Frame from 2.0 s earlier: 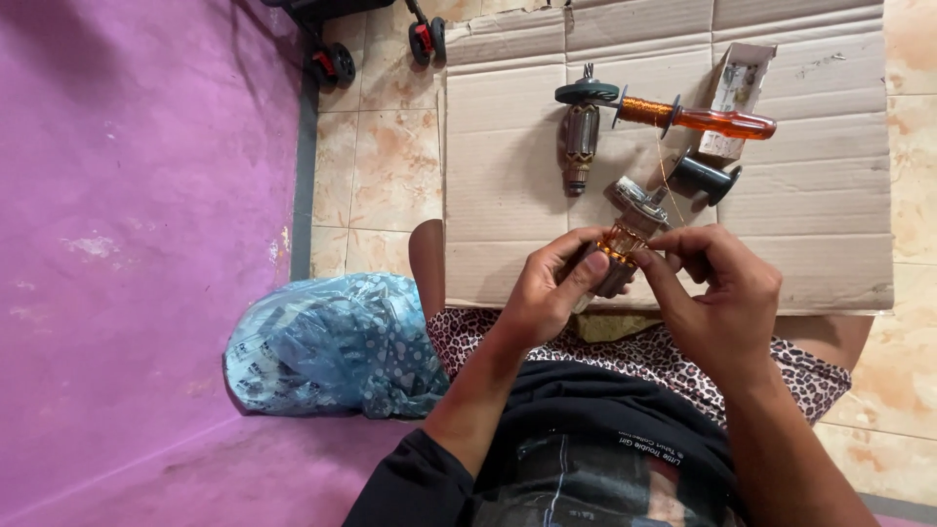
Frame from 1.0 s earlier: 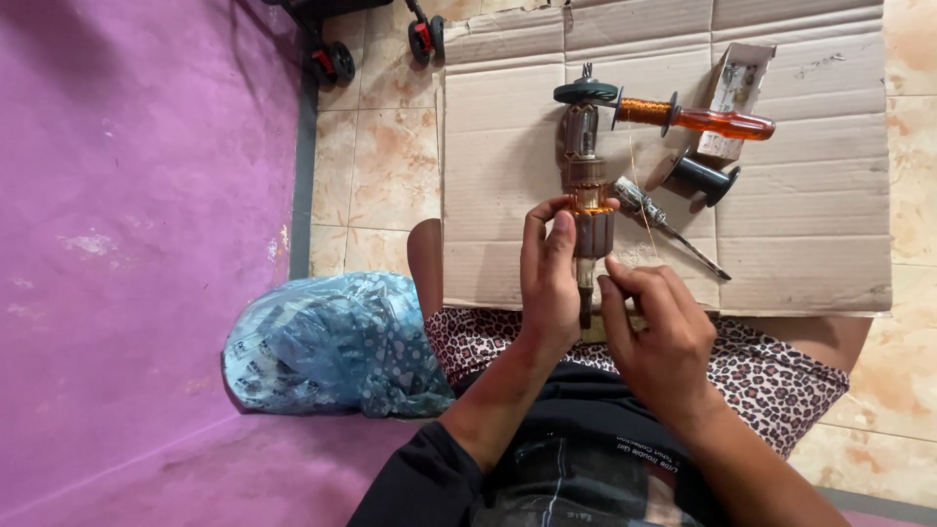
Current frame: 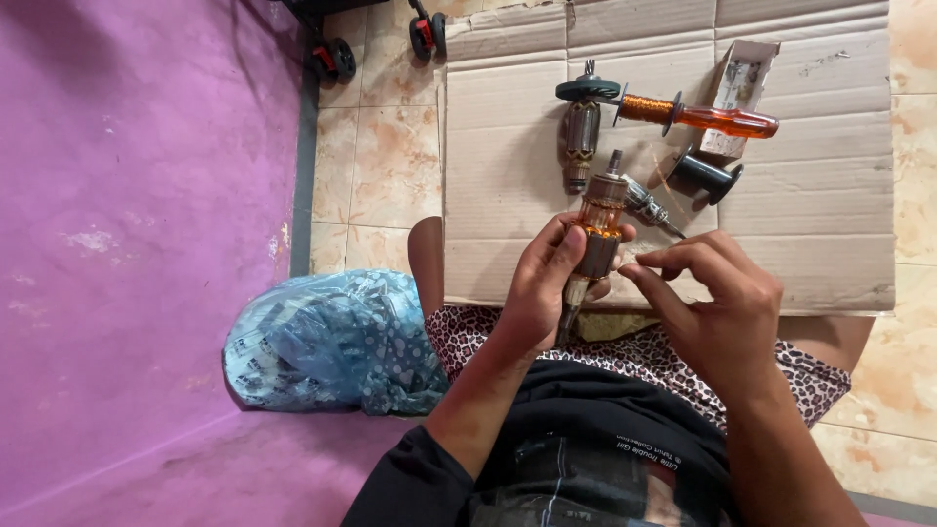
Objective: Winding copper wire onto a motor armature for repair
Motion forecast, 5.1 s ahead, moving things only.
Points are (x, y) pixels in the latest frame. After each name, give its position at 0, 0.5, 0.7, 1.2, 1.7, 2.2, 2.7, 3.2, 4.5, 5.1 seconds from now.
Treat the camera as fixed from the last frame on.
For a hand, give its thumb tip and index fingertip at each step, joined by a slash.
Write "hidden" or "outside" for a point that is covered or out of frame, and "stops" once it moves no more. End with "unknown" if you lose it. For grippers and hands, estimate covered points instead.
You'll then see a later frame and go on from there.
partly wound motor armature: (597, 244) (604, 252) (613, 257) (594, 245) (592, 240) (581, 235) (579, 232) (582, 234) (583, 236) (585, 226)
thin copper wire strand: (666, 220) (675, 205) (676, 203) (662, 206) (652, 216) (629, 203) (630, 209) (628, 212) (630, 214) (634, 217)
left hand: (576, 232)/(602, 218) (587, 252)/(611, 232) (594, 259)/(620, 244) (587, 241)/(619, 234) (579, 228)/(610, 220) (569, 224)/(595, 209) (567, 219)/(598, 204) (560, 215)/(594, 216) (560, 218)/(580, 209) (592, 225)/(588, 203)
right hand: (630, 270)/(647, 264) (633, 264)/(649, 251) (641, 264)/(651, 252) (641, 256)/(642, 249) (620, 255)/(617, 256) (600, 274)/(603, 271) (594, 281)/(596, 280) stops

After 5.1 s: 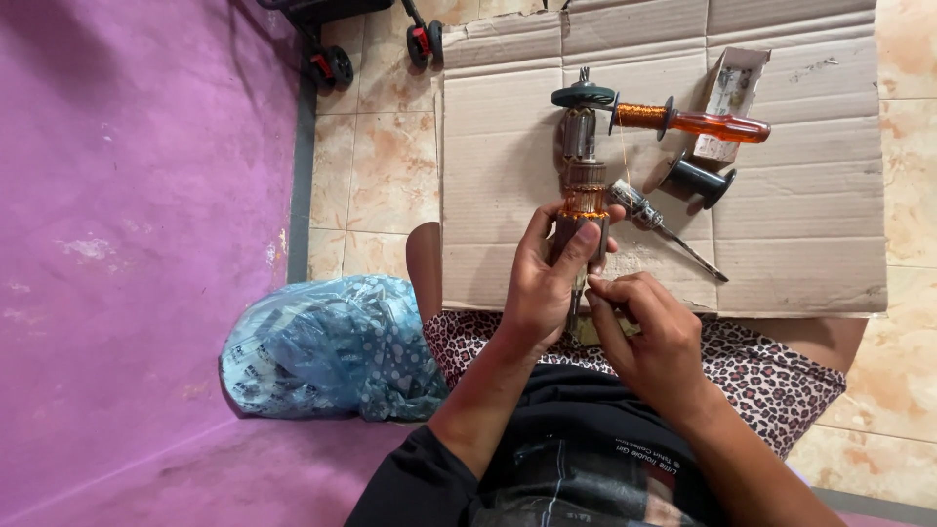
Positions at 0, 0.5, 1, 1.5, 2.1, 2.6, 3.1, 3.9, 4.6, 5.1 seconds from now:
partly wound motor armature: (583, 228) (586, 229) (593, 234) (591, 237) (593, 251) (595, 262) (599, 262) (601, 277) (596, 260) (581, 244)
thin copper wire strand: (631, 220) (643, 222) (657, 229) (668, 219) (661, 213) (660, 214) (666, 216) (665, 225) (659, 236) (629, 229)
left hand: (590, 227)/(586, 206) (579, 226)/(587, 206) (577, 215)/(606, 211) (580, 222)/(601, 207) (599, 289)/(596, 217) (610, 288)/(616, 249) (623, 292)/(628, 260) (597, 312)/(624, 261) (574, 237)/(598, 243) (573, 234)/(581, 225)
right hand: (591, 287)/(591, 288) (596, 284)/(601, 277) (607, 280)/(612, 271) (626, 269)/(633, 268) (620, 262)/(623, 258) (625, 266)/(635, 266) (629, 263)/(640, 267) (629, 275)/(650, 274) (623, 267)/(617, 265) (600, 284)/(601, 276)

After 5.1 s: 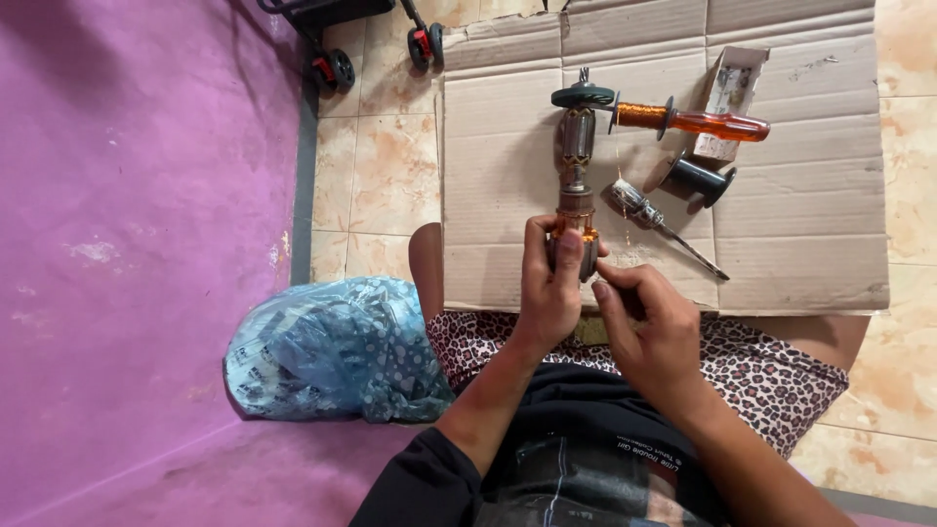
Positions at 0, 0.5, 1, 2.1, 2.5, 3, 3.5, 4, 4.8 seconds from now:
partly wound motor armature: (578, 243) (572, 241) (584, 240) (580, 240) (578, 238) (581, 240) (594, 253) (606, 261) (609, 279)
thin copper wire strand: (625, 227) (626, 229) (632, 232) (628, 228) (624, 230) (629, 235) (649, 213) (667, 212) (659, 205)
left hand: (570, 233)/(578, 224) (593, 242)/(577, 218) (596, 235)/(594, 215) (572, 231)/(595, 214) (562, 227)/(568, 212) (552, 214)/(579, 225) (569, 228)/(606, 230) (583, 243)/(618, 243) (595, 262)/(629, 272)
right hand: (597, 283)/(598, 274) (591, 286)/(593, 280) (596, 290)/(598, 281) (591, 295)/(592, 284) (598, 304)/(595, 289) (589, 295)/(590, 284) (620, 277)/(626, 275) (625, 263)/(631, 259) (643, 268)/(649, 261)

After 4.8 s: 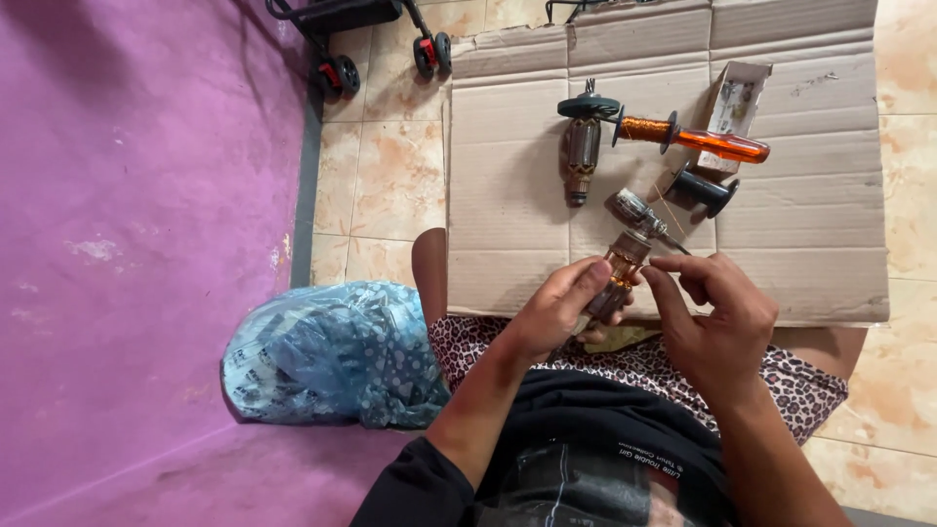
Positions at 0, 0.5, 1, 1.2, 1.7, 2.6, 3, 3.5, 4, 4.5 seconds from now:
partly wound motor armature: (616, 283) (621, 282) (617, 289) (617, 284) (588, 263) (585, 255) (595, 267) (597, 266) (593, 253) (586, 257)
thin copper wire strand: (669, 209) (672, 213) (672, 215) (668, 215) (665, 230) (660, 230) (661, 209) (659, 204) (654, 222) (652, 221)
left hand: (603, 265)/(636, 276) (632, 303)/(637, 279) (608, 265)/(626, 276) (619, 282)/(628, 277) (584, 240)/(602, 244) (574, 231)/(603, 221) (580, 259)/(608, 223) (592, 275)/(613, 233) (587, 236)/(601, 208) (552, 228)/(591, 236)
right hand: (652, 272)/(658, 265) (650, 275)/(674, 289) (647, 278)/(679, 304) (641, 281)/(670, 303) (616, 289)/(624, 285) (597, 295)/(616, 284) (633, 276)/(652, 279) (629, 281)/(654, 291) (600, 295)/(612, 296) (603, 289)/(612, 288)

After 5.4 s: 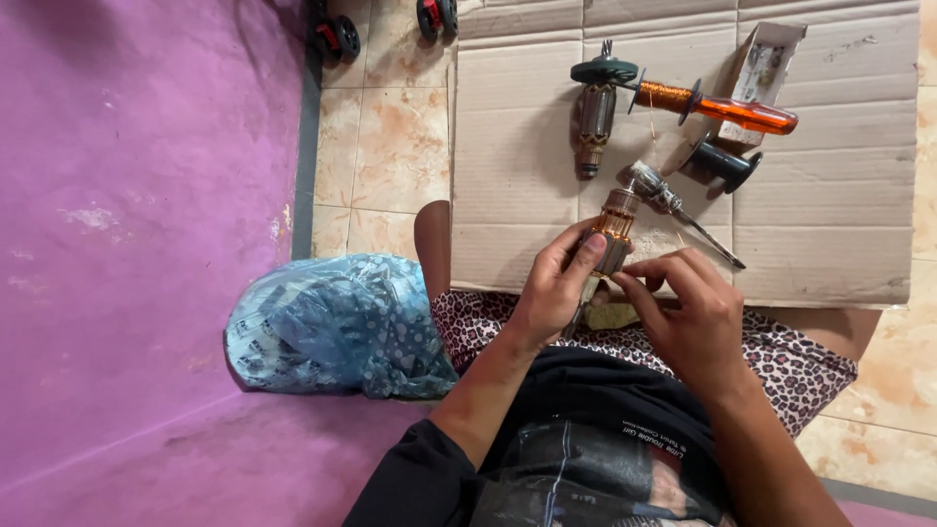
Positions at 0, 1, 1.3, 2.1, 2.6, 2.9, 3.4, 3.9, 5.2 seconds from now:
partly wound motor armature: (608, 247) (614, 268) (612, 266) (609, 244) (594, 241) (590, 238) (585, 240) (600, 241) (604, 259)
thin copper wire strand: (671, 205) (671, 187) (669, 191) (670, 185) (666, 198) (655, 214) (664, 216) (675, 204) (670, 186)
left hand: (596, 234)/(612, 216) (611, 298)/(622, 247) (606, 288)/(623, 244) (599, 254)/(606, 213) (611, 240)/(616, 229) (596, 227)/(603, 215) (573, 230)/(600, 211) (581, 218)/(618, 209) (600, 293)/(636, 231)
right hand: (619, 272)/(628, 271) (648, 275)/(658, 263) (652, 272)/(655, 260) (638, 264)/(637, 262) (619, 278)/(612, 262) (604, 282)/(602, 268) (602, 284)/(604, 275) (619, 273)/(628, 269) (636, 274)/(644, 258)

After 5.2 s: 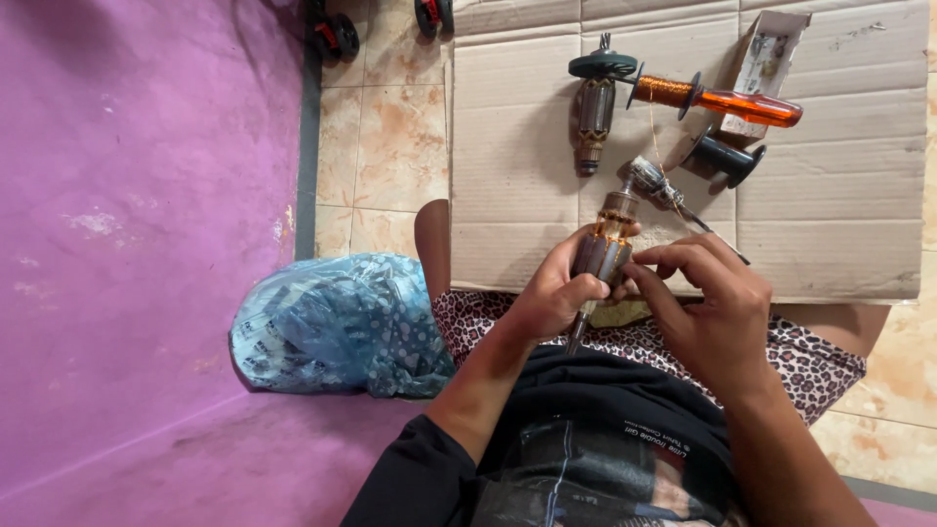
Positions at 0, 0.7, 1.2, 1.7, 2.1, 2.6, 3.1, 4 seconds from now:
partly wound motor armature: (603, 256) (614, 273) (614, 266) (577, 256) (574, 229) (582, 237) stops
thin copper wire strand: (665, 183) (663, 174) (671, 170) (613, 189) stops
screwdriver with worn whitish handle: (676, 202) (676, 202) (676, 202) (668, 205) (682, 210) (673, 283) (663, 283) (657, 311)
left hand: (600, 290)/(636, 227) (597, 309)/(641, 257) (630, 282)/(637, 259) (579, 238)/(597, 229) (574, 211)/(584, 206) (585, 219)/(589, 208) (592, 212)/(591, 212) (586, 204)/(587, 209)
right hand: (635, 271)/(643, 256) (640, 271)/(646, 259) (630, 259)/(647, 256) (682, 224)/(697, 204) (683, 236)/(693, 223) (643, 274)/(641, 257) (609, 243)/(606, 241) (620, 268)/(616, 269)

